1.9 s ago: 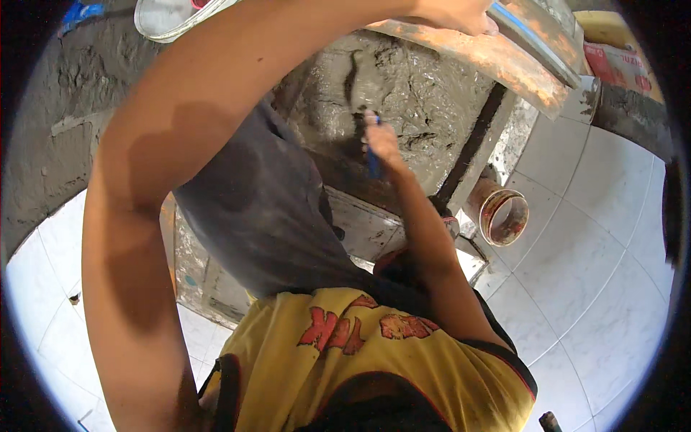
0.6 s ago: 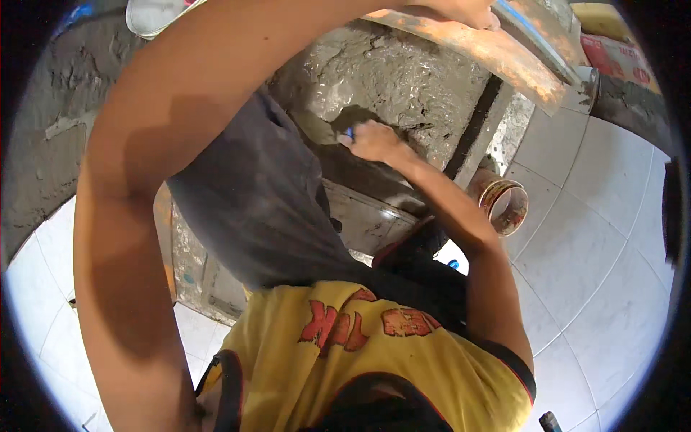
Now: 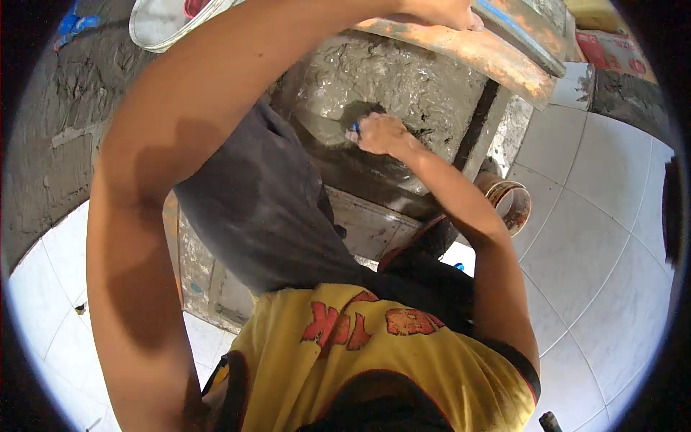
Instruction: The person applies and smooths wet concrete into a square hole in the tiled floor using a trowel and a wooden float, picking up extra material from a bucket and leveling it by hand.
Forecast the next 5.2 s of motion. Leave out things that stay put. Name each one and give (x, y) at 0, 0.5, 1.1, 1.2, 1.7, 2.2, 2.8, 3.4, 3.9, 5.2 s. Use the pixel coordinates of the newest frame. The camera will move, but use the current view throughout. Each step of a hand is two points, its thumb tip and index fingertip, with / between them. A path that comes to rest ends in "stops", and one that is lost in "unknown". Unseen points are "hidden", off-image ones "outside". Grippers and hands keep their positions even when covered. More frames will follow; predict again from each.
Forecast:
blue-handled trowel: (350, 130) (338, 123) (360, 119) (334, 105) (334, 55) (326, 70) (376, 119) (407, 131) (405, 164) (468, 126)
orange wooden float: (480, 24) (478, 16) (484, 15) (485, 10) (479, 18) (479, 6) (478, 14) (478, 38) (493, 67) (491, 35)
left hand: (463, 18)/(462, 14) (464, 13)/(470, 2) (476, 15)/outside (481, 8)/outside (464, 15)/(470, 0) outside (456, 3)/outside (443, 24)/(442, 12) (467, 42)/(467, 31) (484, 12)/(480, 1)
right hand: (354, 134)/(370, 130) (338, 113)/(339, 137) (361, 107)/(352, 126) (339, 98)/(334, 118) (330, 47)/(325, 63) (319, 67)/(318, 86) (373, 112)/(366, 131) (399, 126)/(398, 141) (400, 174)/(409, 160) (474, 145)/(481, 133)

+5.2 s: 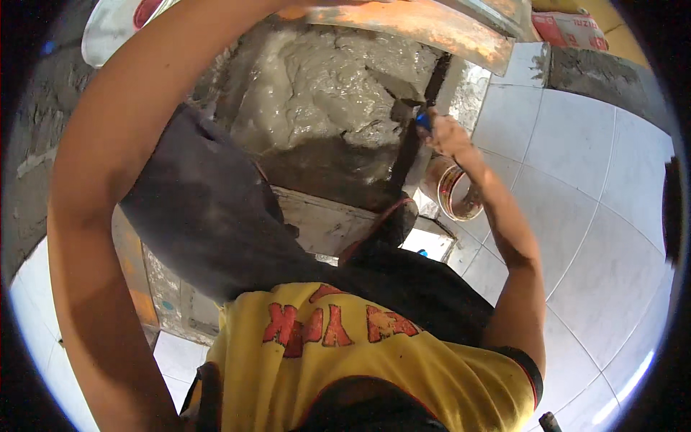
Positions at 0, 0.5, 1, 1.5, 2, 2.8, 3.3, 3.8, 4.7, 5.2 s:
blue-handled trowel: (419, 113) (433, 103) (414, 103) (398, 116) (409, 109) (410, 113) (395, 90) (382, 114) (389, 130) (437, 112)
orange wooden float: (426, 13) outside outside outside (464, 12) outside (446, 9) outside (459, 10) (458, 16)
left hand: outside outside outside outside outside (497, 31)/(446, 10) (447, 7)/outside outside outside outside
right hand: (426, 131)/(432, 119) (429, 112)/(439, 119) (414, 115)/(425, 117) (388, 129)/(396, 135) (401, 117)/(411, 123) (400, 114)/(411, 119) (387, 90)/(402, 104) (374, 109)/(376, 129) (379, 131)/(389, 139) (425, 117)/(432, 121)

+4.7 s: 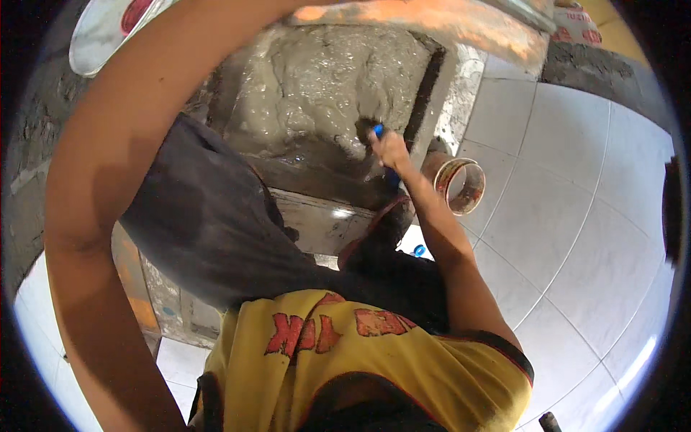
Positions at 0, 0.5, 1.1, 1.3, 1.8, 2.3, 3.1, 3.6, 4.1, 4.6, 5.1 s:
blue-handled trowel: (378, 127) (424, 106) (374, 119) (383, 130) (358, 124) (370, 130) (370, 122) (380, 126) (391, 110) (394, 102) (383, 118)
orange wooden float: (448, 11) (447, 17) (441, 19) (417, 13) (400, 10) outside (417, 27) (423, 26) (413, 25) (416, 31) (425, 34)
left hand: outside outside outside outside outside outside (412, 0)/outside (423, 4)/outside (422, 1)/outside (435, 5)/outside (441, 8)/outside
right hand: (368, 130)/(378, 137) (412, 112)/(420, 115) (362, 128)/(372, 138) (367, 143)/(384, 139) (348, 128)/(356, 142) (362, 122)/(362, 139) (371, 108)/(358, 122) (372, 122)/(374, 141) (384, 107)/(392, 121) (384, 107)/(394, 119) (362, 124)/(374, 129)

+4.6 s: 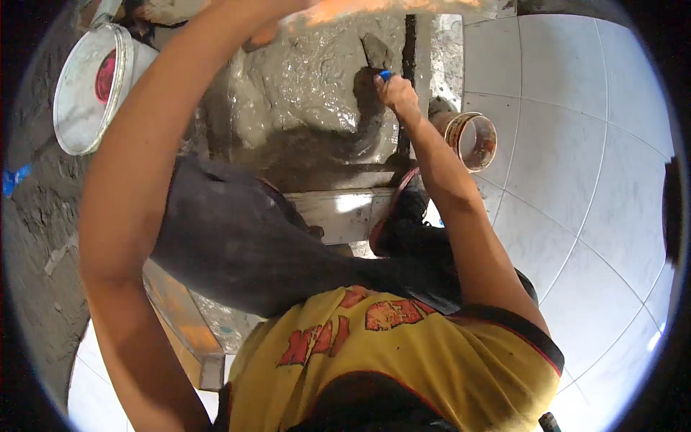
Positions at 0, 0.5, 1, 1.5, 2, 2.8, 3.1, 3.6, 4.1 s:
blue-handled trowel: (384, 73) (379, 91) (397, 93) (366, 128) (387, 121) (370, 119) (376, 84) (386, 109) (403, 125)
orange wooden float: (362, 6) (373, 6) (371, 2) (376, 0) (377, 9) (391, 5) outside (383, 6) (380, 2)
right hand: (376, 81)/(390, 89) (359, 104)/(373, 104) (386, 99)/(400, 101) (354, 129)/(365, 137) (375, 129)/(392, 130) (363, 124)/(364, 135) (366, 81)/(370, 103) (378, 102)/(383, 120) (391, 133)/(402, 139)

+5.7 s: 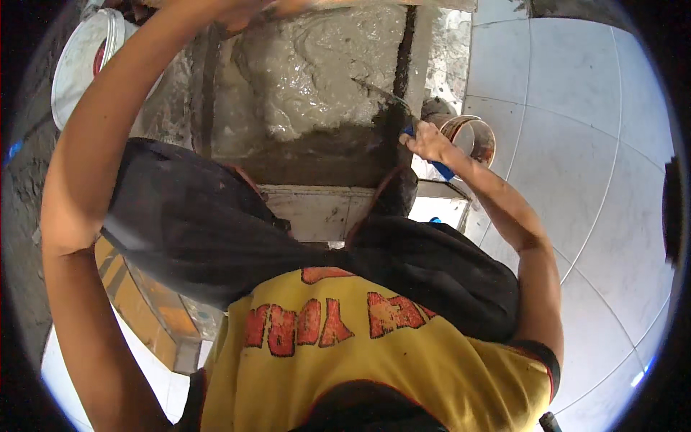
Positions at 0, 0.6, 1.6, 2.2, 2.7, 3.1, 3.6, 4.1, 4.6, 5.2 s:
blue-handled trowel: (409, 126) (436, 71) (444, 81) (409, 102) (408, 97) (405, 93) (444, 69) (423, 79) (402, 90) (427, 100)
orange wooden float: (324, 3) (262, 16) (226, 29) (247, 30) (331, 18) (334, 12) outside outside outside outside
right hand: (399, 138)/(412, 133) (456, 80)/(449, 67) (449, 91)/(453, 95) (408, 111)/(411, 115) (403, 102)/(413, 107) (405, 99)/(410, 105) (439, 64)/(436, 73) outside (403, 104)/(418, 103) (444, 115)/(445, 107)

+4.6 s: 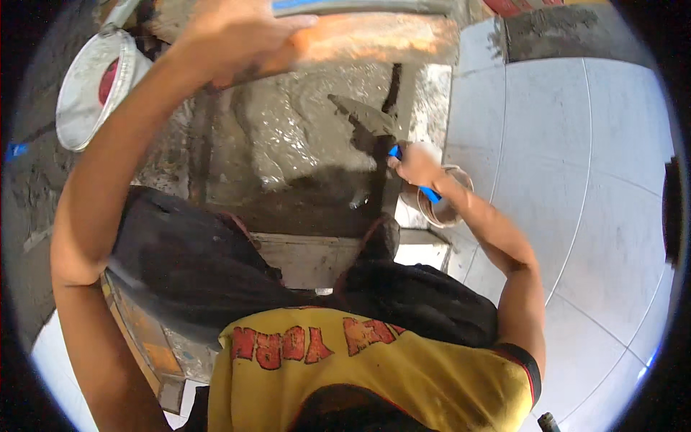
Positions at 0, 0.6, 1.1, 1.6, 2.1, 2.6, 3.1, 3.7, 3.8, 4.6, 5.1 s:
blue-handled trowel: (391, 146) (413, 155) (418, 93) (392, 121) (386, 129) (356, 171) (338, 162) (355, 140) (348, 144) (396, 131) (361, 161)
orange wooden float: (329, 24) (351, 62) (340, 79) (330, 73) (338, 68) (353, 67) (345, 58) (360, 47) (359, 47) (374, 50) (363, 47)
left hand: (324, 18)/outside (326, 36)/(301, 27) (325, 43)/(311, 32) (322, 36)/(305, 21) (315, 34)/(300, 20) (338, 37)/(330, 16) (334, 44)/(334, 25) (347, 33)/(354, 14) (340, 32)/(345, 14) (354, 31)/(355, 13) (345, 28)/(353, 18)
right hand: (392, 160)/(405, 158) (428, 168)/(429, 161) (431, 108)/(432, 103) (383, 131)/(389, 145) (376, 134)/(376, 147) (352, 183)/(363, 188) (330, 165)/(336, 182) (346, 155)/(363, 158) (341, 153)/(355, 159) (386, 141)/(396, 151) (348, 167)/(356, 173)

